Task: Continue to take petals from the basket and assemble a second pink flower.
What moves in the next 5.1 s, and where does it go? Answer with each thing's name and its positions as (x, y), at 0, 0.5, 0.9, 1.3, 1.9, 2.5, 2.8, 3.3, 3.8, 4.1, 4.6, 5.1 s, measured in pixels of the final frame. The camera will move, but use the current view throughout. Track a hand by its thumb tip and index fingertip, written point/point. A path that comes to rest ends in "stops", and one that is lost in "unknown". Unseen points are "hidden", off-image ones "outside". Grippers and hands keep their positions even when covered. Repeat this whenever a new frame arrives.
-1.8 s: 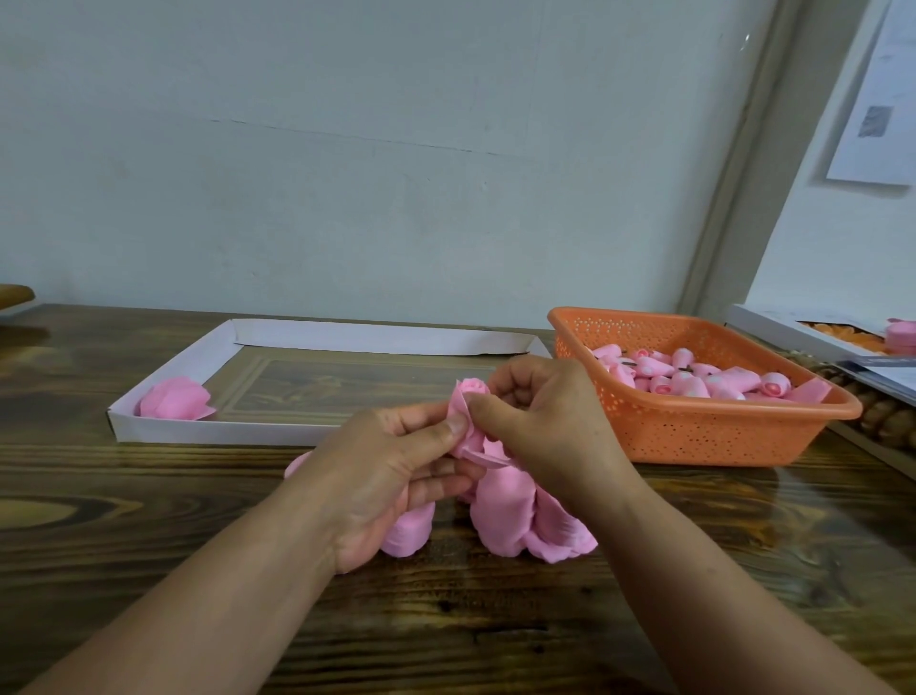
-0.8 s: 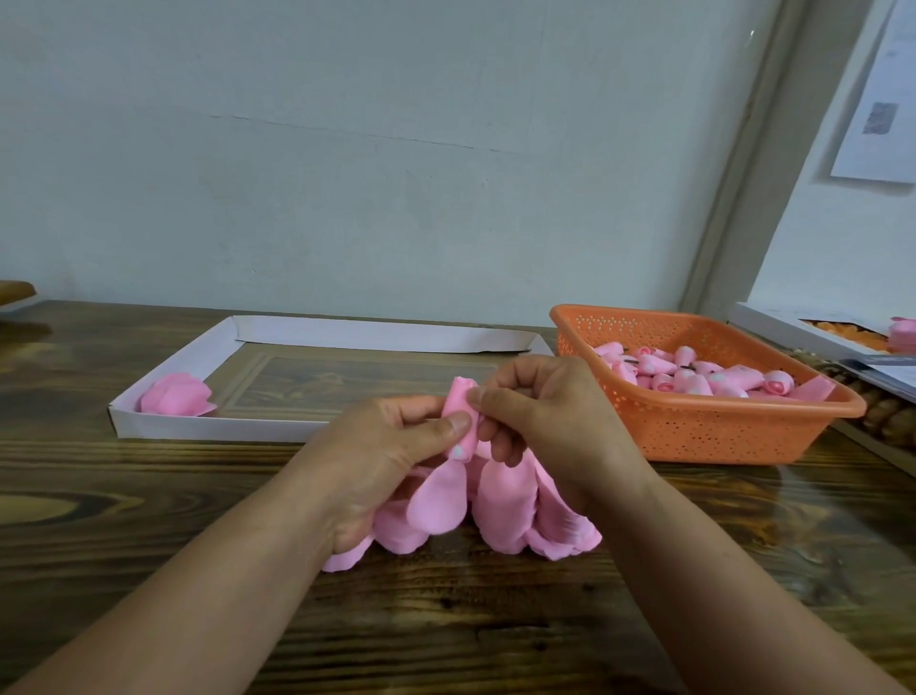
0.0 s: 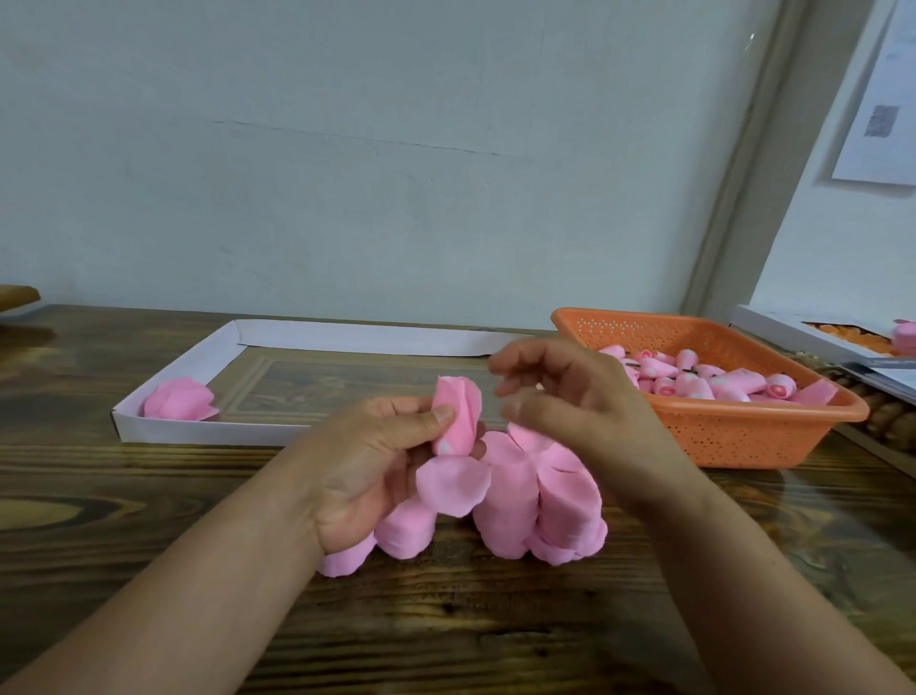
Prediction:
pink rose bud on a short stem: (457, 416) (464, 421) (472, 423) (467, 419) (468, 418) (471, 425) (465, 421) (447, 408) (436, 400) (423, 404) (420, 398) (411, 398)
left hand: (459, 414)/(477, 430) (471, 441)/(497, 419) (470, 404)/(506, 420) (464, 410)/(498, 421) (461, 410)/(497, 422) (474, 420)/(509, 420) (472, 413)/(499, 411) (464, 403)/(463, 404) (489, 379)/(517, 420) (477, 396)/(527, 401) (449, 351)/(505, 371) (437, 347)/(486, 383)
right hand: (488, 412)/(488, 374) (454, 446)/(456, 443) (469, 429)/(484, 439) (467, 428)/(486, 441) (492, 422)/(487, 418) (490, 411)/(487, 388) (491, 406)/(482, 412) (432, 418)/(450, 418) (433, 410)/(442, 405) (420, 433)/(433, 397) (435, 423)/(454, 417) (441, 413)/(444, 419)

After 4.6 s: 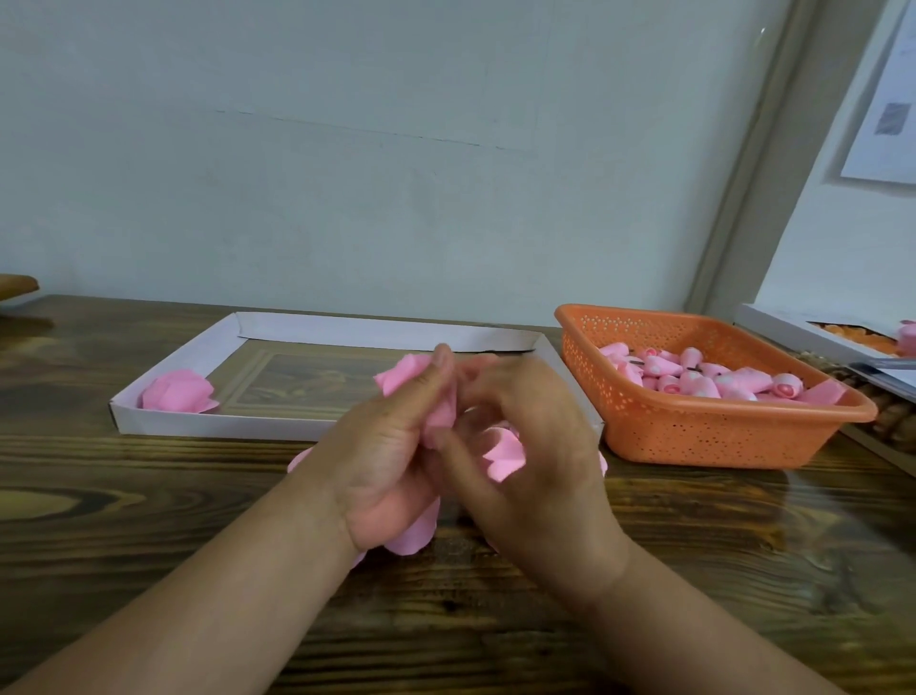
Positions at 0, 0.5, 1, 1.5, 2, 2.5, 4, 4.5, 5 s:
pink rose bud on a short stem: (424, 391) (415, 391) (419, 397) (418, 398) (419, 400) (410, 408) (421, 412) (430, 426) (431, 428)
pink five-lobed petal sheet: hidden hidden hidden hidden hidden (536, 454) (533, 459) (535, 411) (522, 392)
left hand: (454, 343)/(510, 366) (442, 339)/(492, 377) (472, 372)/(508, 374) (473, 371)/(510, 376) (467, 358)/(467, 426) (448, 353)/(456, 410) (466, 367)/(461, 428) (465, 384)/(475, 455) (439, 350)/(471, 402)
right hand: (439, 417)/(458, 412) (444, 407)/(448, 414) (418, 440)/(417, 409) (416, 440)/(418, 415) (427, 445)/(417, 455) (562, 396)/(554, 399) (523, 422)/(534, 421) (550, 352)/(549, 347) (563, 359)/(541, 342)

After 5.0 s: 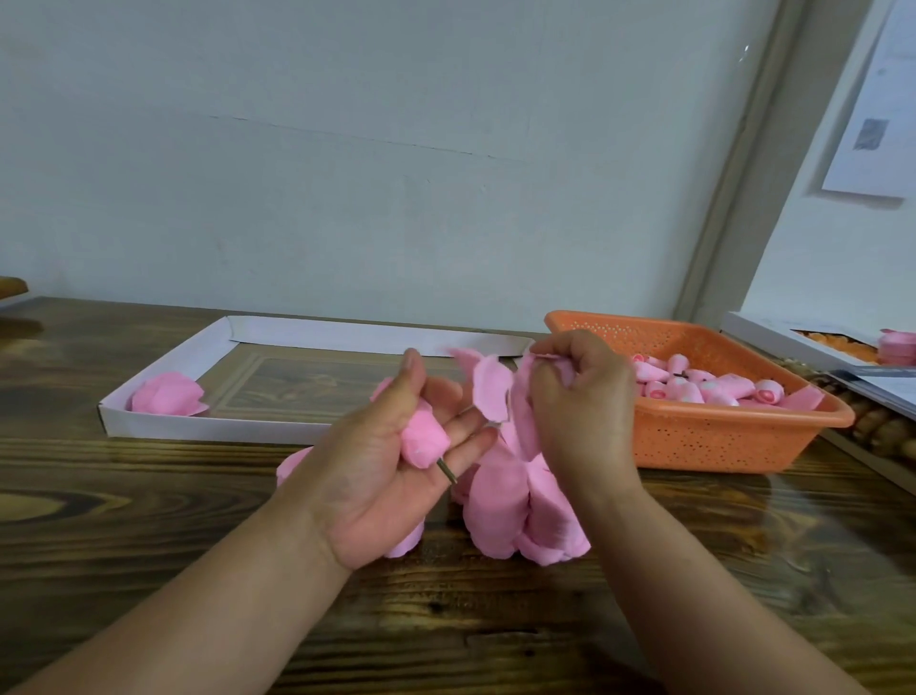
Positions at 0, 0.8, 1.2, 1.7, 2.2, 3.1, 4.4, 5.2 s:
pink rose bud on a short stem: (417, 430) (408, 435) (413, 435) (435, 434) (448, 455) (492, 377) (517, 378) (542, 345)
pink five-lobed petal sheet: (508, 396) (454, 409) (454, 391) (456, 381) (467, 384) (431, 410) (412, 392) (446, 423)
left hand: (425, 354)/(455, 404) (416, 360)/(469, 396) (415, 362)/(470, 373) (424, 373)/(481, 403) (443, 385)/(500, 404) (434, 384)/(449, 398) (399, 367)/(418, 360) (462, 402)/(466, 402)
right hand: (549, 364)/(527, 347) (483, 392)/(473, 401) (451, 433)/(445, 439) (424, 450)/(418, 446) (423, 470)/(433, 456) (482, 378)/(480, 371) (501, 389)/(512, 377) (537, 352)/(542, 333)

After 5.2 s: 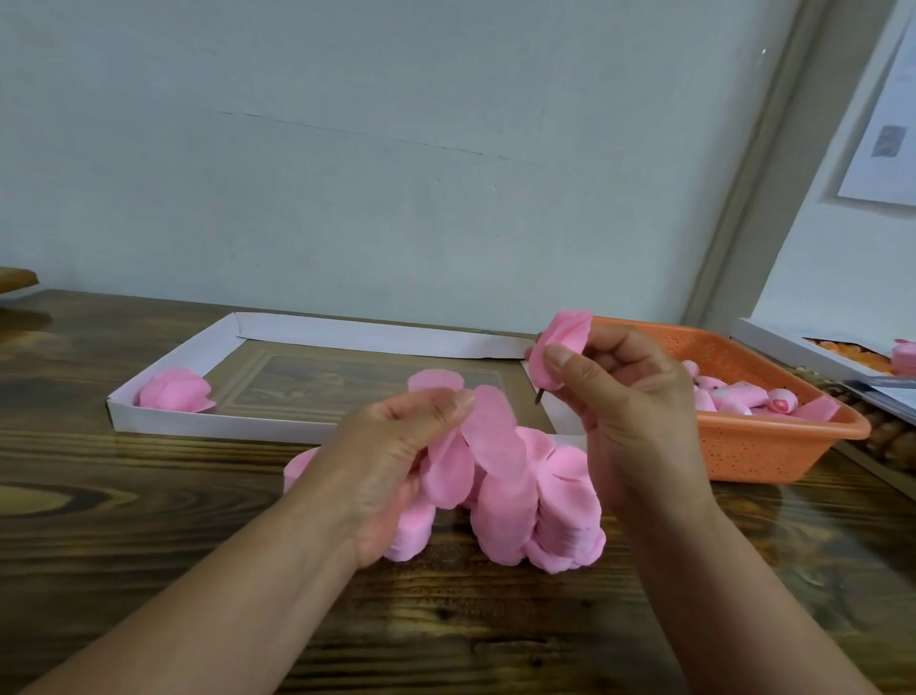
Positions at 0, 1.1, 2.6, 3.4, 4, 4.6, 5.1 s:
pink rose bud on a short stem: (558, 350) (527, 361) (497, 380) (485, 396) (478, 393) (479, 401) (472, 414)
pink five-lobed petal sheet: (459, 427) (483, 417) (471, 428) (469, 440) (464, 441) (465, 454) (456, 458)
left hand: (476, 406)/(479, 406) (455, 410)/(492, 381) (456, 408)/(487, 404) (475, 420)/(489, 405) (476, 419)/(491, 409) (468, 413)/(482, 412) (465, 417)/(475, 420)
right hand: (554, 357)/(558, 338) (518, 366)/(525, 352) (484, 389)/(491, 366) (472, 419)/(483, 397) (463, 408)/(488, 349) (474, 411)/(486, 396) (484, 432)/(471, 395)

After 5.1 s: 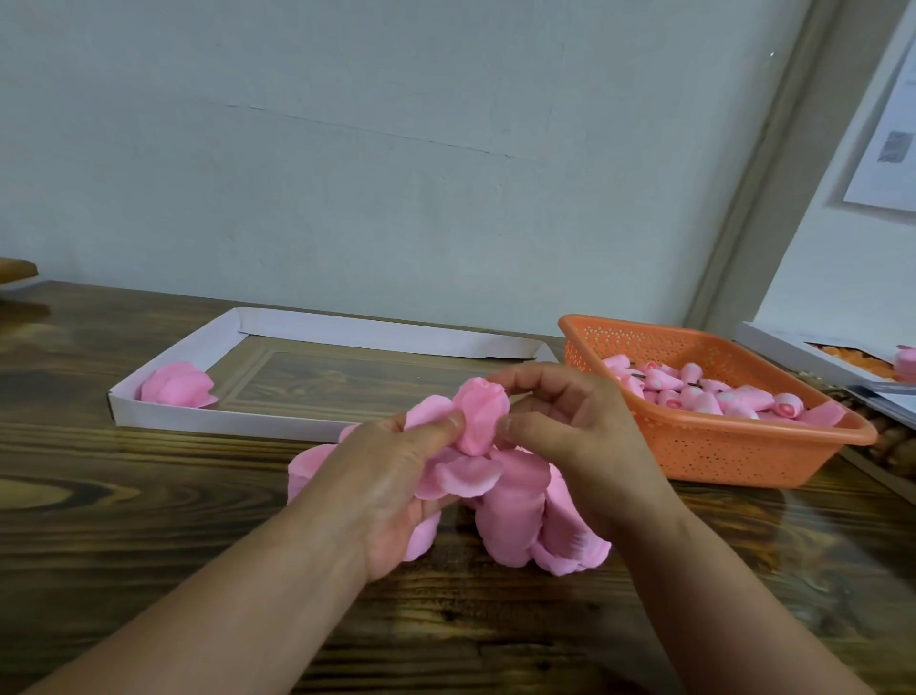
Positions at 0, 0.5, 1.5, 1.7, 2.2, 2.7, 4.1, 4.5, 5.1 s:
pink rose bud on a short stem: (481, 414) (493, 430) (485, 458) (490, 454) (490, 450) (491, 448) (488, 470) (493, 452) (493, 447)
pink five-lobed petal sheet: (464, 459) (475, 467) (480, 484) (493, 490) (490, 486) (490, 491) (507, 506) (505, 492) (498, 489)
left hand: (473, 417)/(483, 420) (478, 426)/(496, 436) (471, 428)/(479, 445) (463, 414)/(484, 466) (455, 404)/(496, 436) (497, 437)/(508, 448) (473, 381)/(535, 462) (479, 447)/(497, 451) (487, 438)/(504, 443)
right hand: (493, 432)/(481, 395) (489, 421)/(497, 410) (495, 444)/(489, 438) (488, 446)/(489, 440) (494, 431)/(497, 424) (479, 436)/(486, 429) (475, 449)/(468, 452) (496, 429)/(494, 431) (494, 424)/(500, 425)

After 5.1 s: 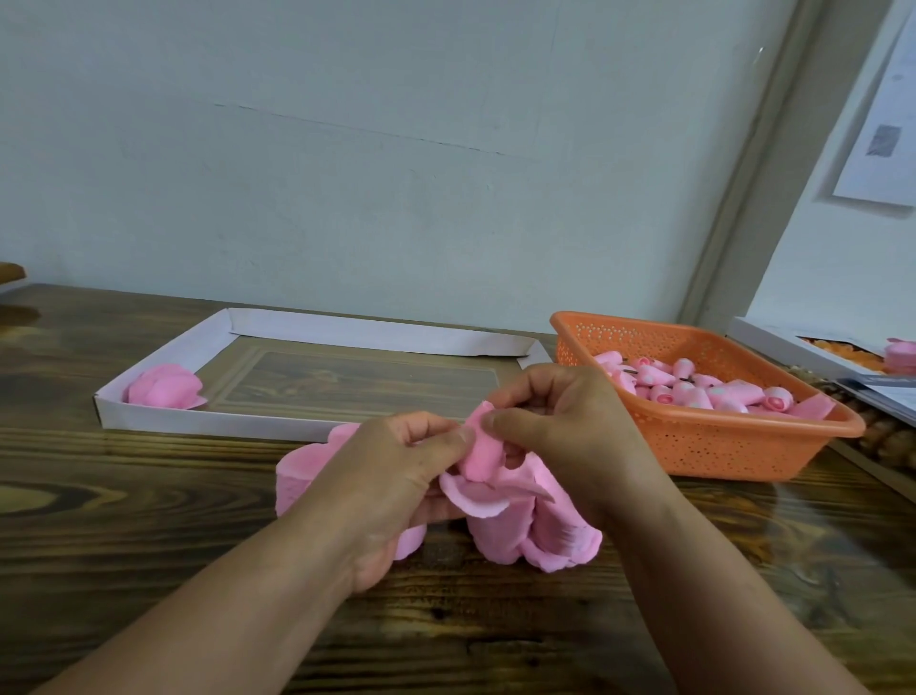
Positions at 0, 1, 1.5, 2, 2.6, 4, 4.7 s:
pink rose bud on a short stem: (481, 444) (499, 434) (487, 446) (480, 453) (487, 452) (476, 433) (483, 432)
pink five-lobed petal sheet: (487, 486) (503, 468) (494, 472) (494, 485) (499, 482) (486, 446) (487, 444)
left hand: (475, 435)/(493, 440) (485, 481)/(506, 429) (480, 439)/(481, 449) (466, 424)/(459, 432) (489, 444)/(506, 428) (479, 440)/(492, 435) (488, 439)/(516, 439)
right hand: (482, 421)/(488, 422) (506, 411)/(515, 414) (492, 423)/(500, 427) (484, 422)/(491, 428) (484, 415)/(500, 424) (469, 480)/(445, 425) (472, 434)/(488, 433)

